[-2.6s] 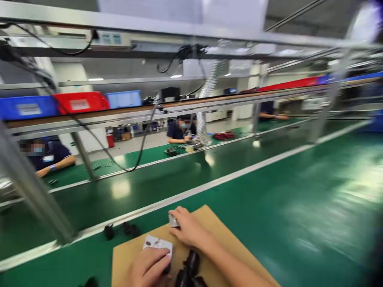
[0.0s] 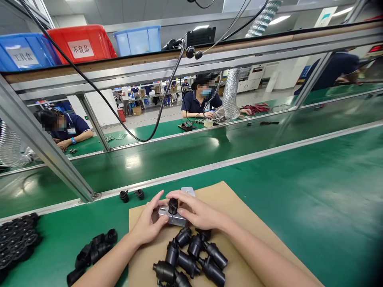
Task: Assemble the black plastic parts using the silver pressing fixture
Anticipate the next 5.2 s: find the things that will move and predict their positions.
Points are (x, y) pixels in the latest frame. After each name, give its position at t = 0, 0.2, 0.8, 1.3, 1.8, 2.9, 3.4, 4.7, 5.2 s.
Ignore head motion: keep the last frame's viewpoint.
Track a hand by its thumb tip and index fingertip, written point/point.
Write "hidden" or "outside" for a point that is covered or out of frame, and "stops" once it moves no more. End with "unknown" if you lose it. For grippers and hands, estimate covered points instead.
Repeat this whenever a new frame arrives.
silver square pressing block: (188, 192) (188, 192) (188, 192) (188, 193) (185, 188) (172, 209) (175, 209) hidden hidden
left hand: (168, 216)/(163, 192) (168, 214)/(163, 191) (168, 213)/(164, 191) (168, 219)/(167, 194) (167, 218)/(168, 195) (167, 219)/(164, 192) (171, 225)/(160, 189) unknown
right hand: (180, 211)/(167, 198) (176, 212)/(166, 196) (177, 213)/(165, 198) (195, 199)/(185, 187) (185, 192)/(182, 185) (179, 220)/(168, 203) (178, 231)/(166, 194) unknown

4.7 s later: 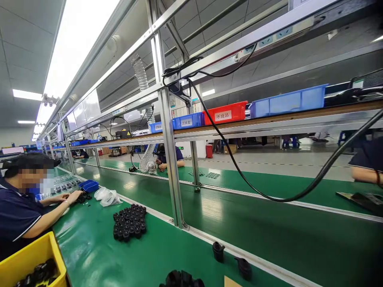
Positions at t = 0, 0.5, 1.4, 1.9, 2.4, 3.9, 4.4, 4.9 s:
black plastic socket part: (244, 269) (244, 269) (244, 269) (244, 269) (244, 269) (244, 269) (244, 269) (249, 262)

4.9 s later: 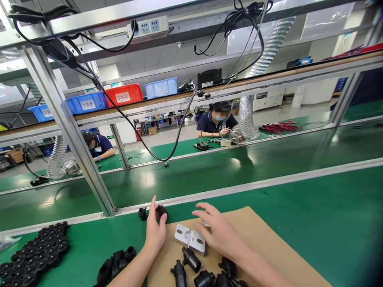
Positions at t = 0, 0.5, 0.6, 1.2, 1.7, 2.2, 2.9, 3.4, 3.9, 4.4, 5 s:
silver slotted fixture base: (190, 238) (190, 238) (190, 238) (195, 238) (197, 241) (195, 240) (195, 237) (195, 237) (195, 240) (196, 239) (190, 238)
silver square pressing block: (207, 222) (207, 222) (207, 222) hidden hidden hidden (212, 219) (212, 212) (197, 225) (196, 228) (195, 231)
black plastic socket part: (161, 214) (192, 238) (194, 240) (199, 222) (197, 232) (195, 229) (194, 233) (194, 233) hidden hidden hidden
left hand: (164, 212)/(156, 197) (186, 235)/(176, 202) (189, 239)/(178, 204) (187, 244)/(185, 214) (189, 244)/(186, 215) (188, 237)/(184, 212) (187, 241)/(187, 215) (186, 242)/(188, 215) (185, 242)/(186, 214) (186, 242)/(186, 214) (188, 246)/(179, 208)
right hand: (200, 222)/(193, 217) (191, 223)/(184, 224) (193, 229)/(186, 229) (198, 212)/(201, 217) (192, 223)/(198, 229) (195, 234)/(192, 221) (217, 228)/(207, 214) (215, 220)/(207, 209) (206, 235)/(189, 222) (204, 236)/(188, 226) (200, 255)/(185, 212)

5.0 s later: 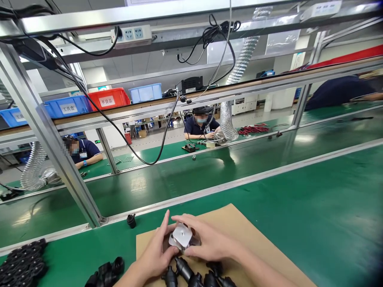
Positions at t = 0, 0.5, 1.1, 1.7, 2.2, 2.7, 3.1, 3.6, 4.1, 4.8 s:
silver slotted fixture base: (178, 242) (180, 244) (179, 245) (178, 241) (172, 236) (175, 238) (181, 248) (174, 242) (183, 263) (173, 242)
silver square pressing block: (183, 234) (184, 234) (186, 236) (185, 233) (179, 228) (180, 231) (179, 235) (179, 233) (180, 247) (176, 233)
left hand: (178, 250)/(168, 212) (180, 252)/(169, 212) (182, 255)/(170, 213) (186, 252)/(169, 210) (180, 242)/(166, 209) (183, 247)/(168, 211) (180, 255)/(172, 212) (186, 250)/(166, 211) outside/(168, 211) (188, 253)/(163, 211)
right hand: (189, 259)/(174, 216) (192, 261)/(173, 217) (191, 257)/(173, 215) (184, 255)/(178, 229) (181, 239)/(176, 217) (185, 247)/(173, 228) (190, 256)/(175, 233) (189, 248)/(173, 227) (191, 263)/(171, 236) (181, 252)/(169, 228)

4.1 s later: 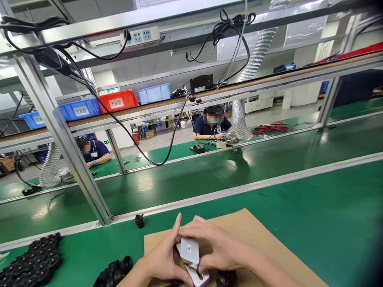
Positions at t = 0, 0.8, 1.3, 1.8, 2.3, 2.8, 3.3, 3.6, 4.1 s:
silver slotted fixture base: (193, 267) (182, 245) (185, 240) (190, 236) (189, 234) (196, 235) (192, 235) (190, 235) (192, 238)
silver square pressing block: (190, 250) (184, 236) (206, 215) (213, 217) stops
black plastic socket part: (139, 221) (139, 221) (139, 221) (139, 221) (145, 217) (185, 238) (187, 237) (198, 225) (196, 224)
left hand: outside/(176, 212) (197, 258)/(171, 212) unknown
right hand: (201, 268)/(180, 238) (190, 256)/(178, 229) (207, 226)/(201, 207) (196, 253)/(193, 238) (204, 254)/(190, 247) (192, 223)/(182, 220) (185, 241)/(182, 231) (192, 222)/(194, 220) (190, 225)/(199, 227)

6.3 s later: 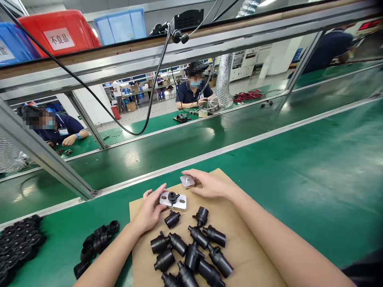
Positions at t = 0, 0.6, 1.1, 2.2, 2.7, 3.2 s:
silver square pressing block: (187, 181) (187, 180) (174, 195) (175, 197) (174, 199) (171, 201)
left hand: (162, 204)/(167, 185) (164, 206)/(168, 187) (164, 207)/(166, 187) (166, 207)/(159, 181) (165, 209)/(158, 182) (166, 214)/(158, 179)
right hand: (193, 188)/(183, 173) (185, 184)/(186, 177) (180, 201)/(168, 192) (177, 214)/(163, 183) stops

